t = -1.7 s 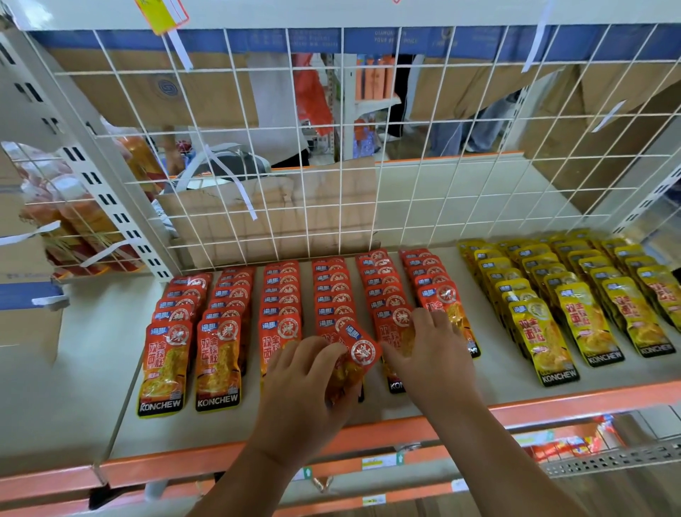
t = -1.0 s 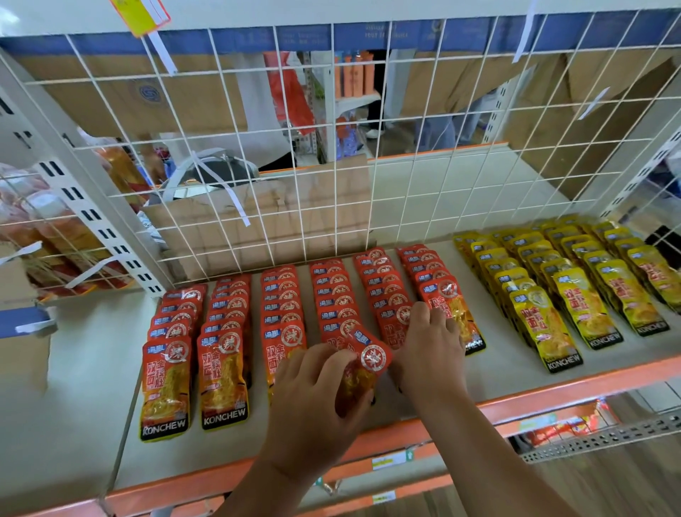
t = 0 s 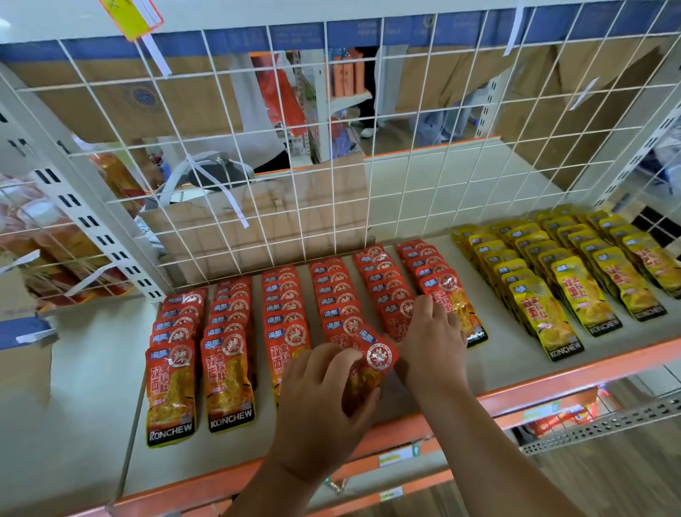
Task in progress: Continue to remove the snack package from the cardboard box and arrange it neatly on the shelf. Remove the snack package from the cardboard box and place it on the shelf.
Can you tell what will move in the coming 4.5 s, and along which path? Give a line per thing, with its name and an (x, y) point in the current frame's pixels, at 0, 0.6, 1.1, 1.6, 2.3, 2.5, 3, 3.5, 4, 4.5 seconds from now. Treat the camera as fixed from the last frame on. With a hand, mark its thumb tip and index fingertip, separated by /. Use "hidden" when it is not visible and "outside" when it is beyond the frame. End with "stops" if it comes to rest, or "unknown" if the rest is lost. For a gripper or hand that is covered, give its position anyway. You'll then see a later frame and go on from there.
red snack packet: (400, 325) (402, 325) (405, 331) (428, 328) stops
red snack packet: (366, 368) (365, 367) (366, 367) (358, 365) (384, 354) (378, 356) (377, 343) (462, 315) (458, 313) (453, 316)
left hand: (376, 389)/(358, 356) (375, 388)/(356, 355) (375, 389)/(356, 354) (372, 379)/(349, 348) (367, 385)/(359, 371) (370, 391)/(365, 379) (375, 401)/(376, 380) (365, 388)/(360, 371) stops
right hand: (377, 332)/(418, 302) (375, 332)/(420, 301) (380, 340)/(416, 306) (384, 371)/(381, 371) (408, 351)/(399, 331) (402, 352)/(397, 352) (373, 367)/(381, 331) (454, 330)/(475, 312) (445, 325)/(466, 311) (456, 325)/(456, 315)

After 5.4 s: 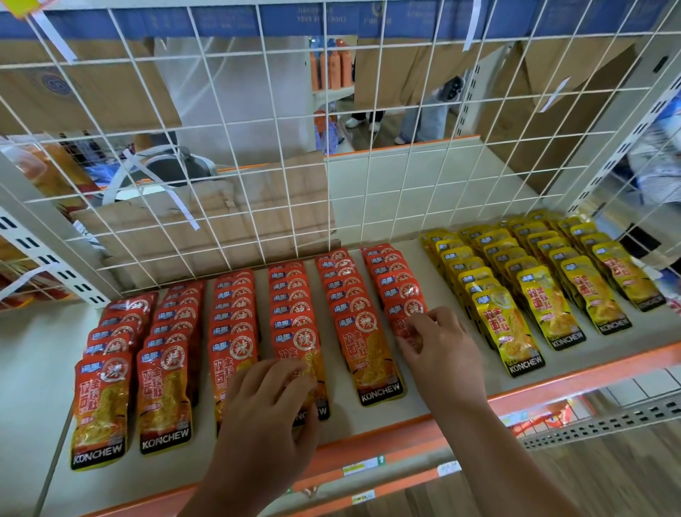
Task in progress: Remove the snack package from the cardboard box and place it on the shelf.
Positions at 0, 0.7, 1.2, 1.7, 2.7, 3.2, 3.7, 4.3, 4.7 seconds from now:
left hand: (312, 406)/(310, 389) (311, 406)/(309, 389) (312, 407)/(310, 389) (311, 407)/(310, 385) outside unknown
right hand: (401, 343)/(412, 331) (398, 341)/(422, 325) (397, 336)/(422, 319) (399, 338)/(426, 321) (60, 381)/(88, 284) unknown

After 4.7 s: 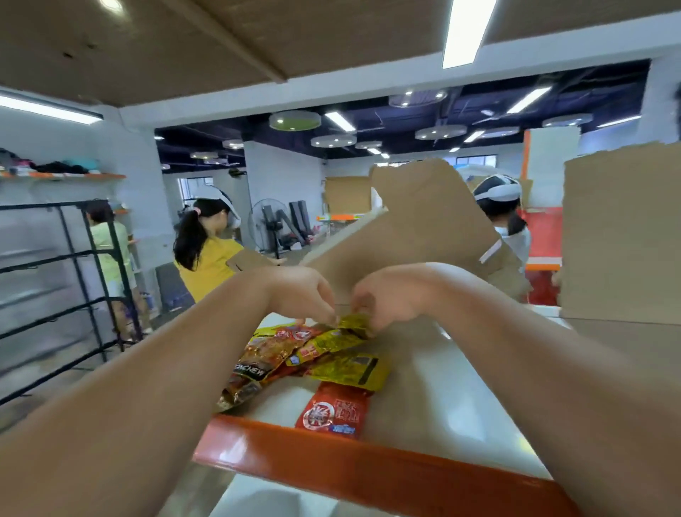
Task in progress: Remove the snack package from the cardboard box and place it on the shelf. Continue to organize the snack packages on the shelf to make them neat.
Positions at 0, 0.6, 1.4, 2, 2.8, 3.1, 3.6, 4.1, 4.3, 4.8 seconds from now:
yellow snack packet: (325, 343) (333, 319) (349, 352) (405, 316) hidden hidden hidden hidden hidden hidden
yellow snack packet: (355, 323) (418, 288) (430, 340) (475, 316) hidden hidden hidden hidden hidden hidden
left hand: (338, 321)/(333, 318) (338, 287)/(332, 298) (366, 363)/(374, 339) (388, 338)/(398, 312) unknown
right hand: (367, 332)/(354, 314) (433, 268)/(443, 275) (417, 355)/(430, 330) (458, 325)/(461, 300) unknown

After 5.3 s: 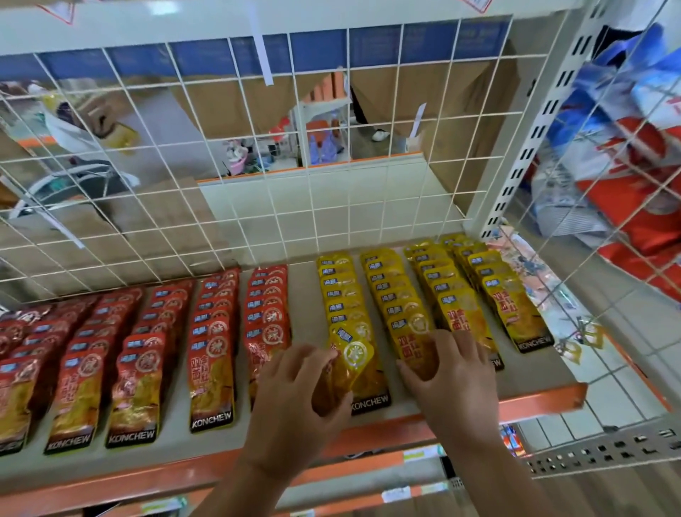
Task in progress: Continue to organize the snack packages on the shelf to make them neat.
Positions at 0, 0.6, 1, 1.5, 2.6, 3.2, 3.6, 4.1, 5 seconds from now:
yellow snack packet: (343, 365) (351, 360) (359, 357) (361, 356) (351, 359) stops
left hand: (349, 395)/(333, 355) (377, 377)/(343, 350) (386, 371)/(355, 347) (355, 392)/(346, 362) (312, 400)/(314, 378) stops
right hand: (400, 367)/(430, 342) (406, 364)/(436, 345) (385, 368)/(379, 351) (371, 366)/(373, 341) (335, 380)/(370, 350) (335, 379)/(368, 353) (335, 377)/(368, 353) (337, 387)/(367, 357) (338, 386)/(368, 356)

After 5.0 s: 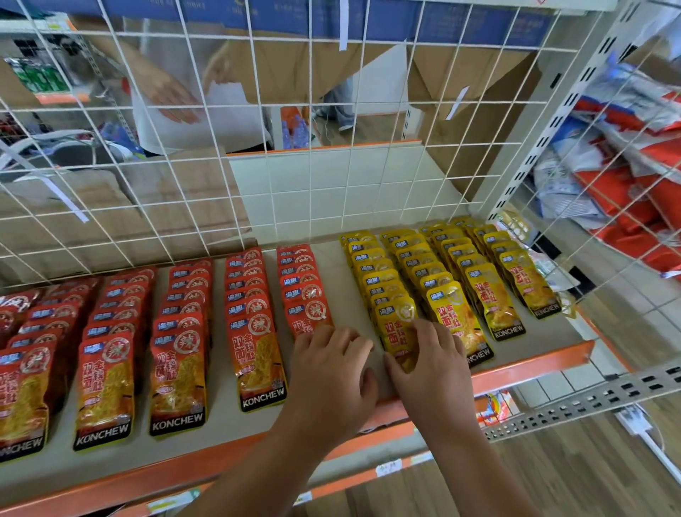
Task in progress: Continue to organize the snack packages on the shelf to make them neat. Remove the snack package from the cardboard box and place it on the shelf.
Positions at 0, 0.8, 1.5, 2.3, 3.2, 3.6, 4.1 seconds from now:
left hand: (365, 372)/(365, 353) (364, 366)/(357, 335) unknown
right hand: (386, 356)/(412, 326) (403, 347)/(417, 316) unknown

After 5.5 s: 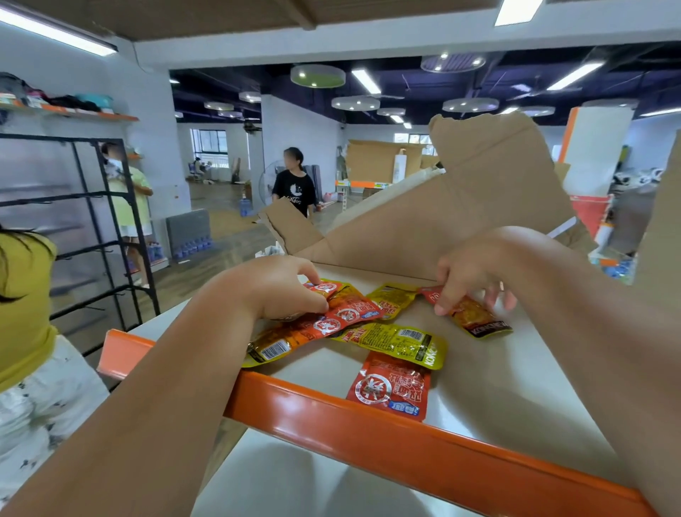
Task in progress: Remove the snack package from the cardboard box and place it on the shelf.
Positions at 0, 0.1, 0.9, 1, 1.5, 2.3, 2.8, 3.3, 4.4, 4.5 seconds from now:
red snack packet: (316, 290) (320, 291) (496, 253) (607, 268) hidden hidden outside outside outside outside
red snack packet: (468, 311) (468, 313) (649, 287) outside hidden hidden outside outside outside outside
left hand: (329, 303)/(323, 279) (328, 302)/(323, 280) (510, 283)/(498, 250) (622, 307)/(602, 267) unknown
right hand: (439, 315)/(447, 294) (446, 320)/(450, 297) (617, 299)/(606, 265) outside unknown

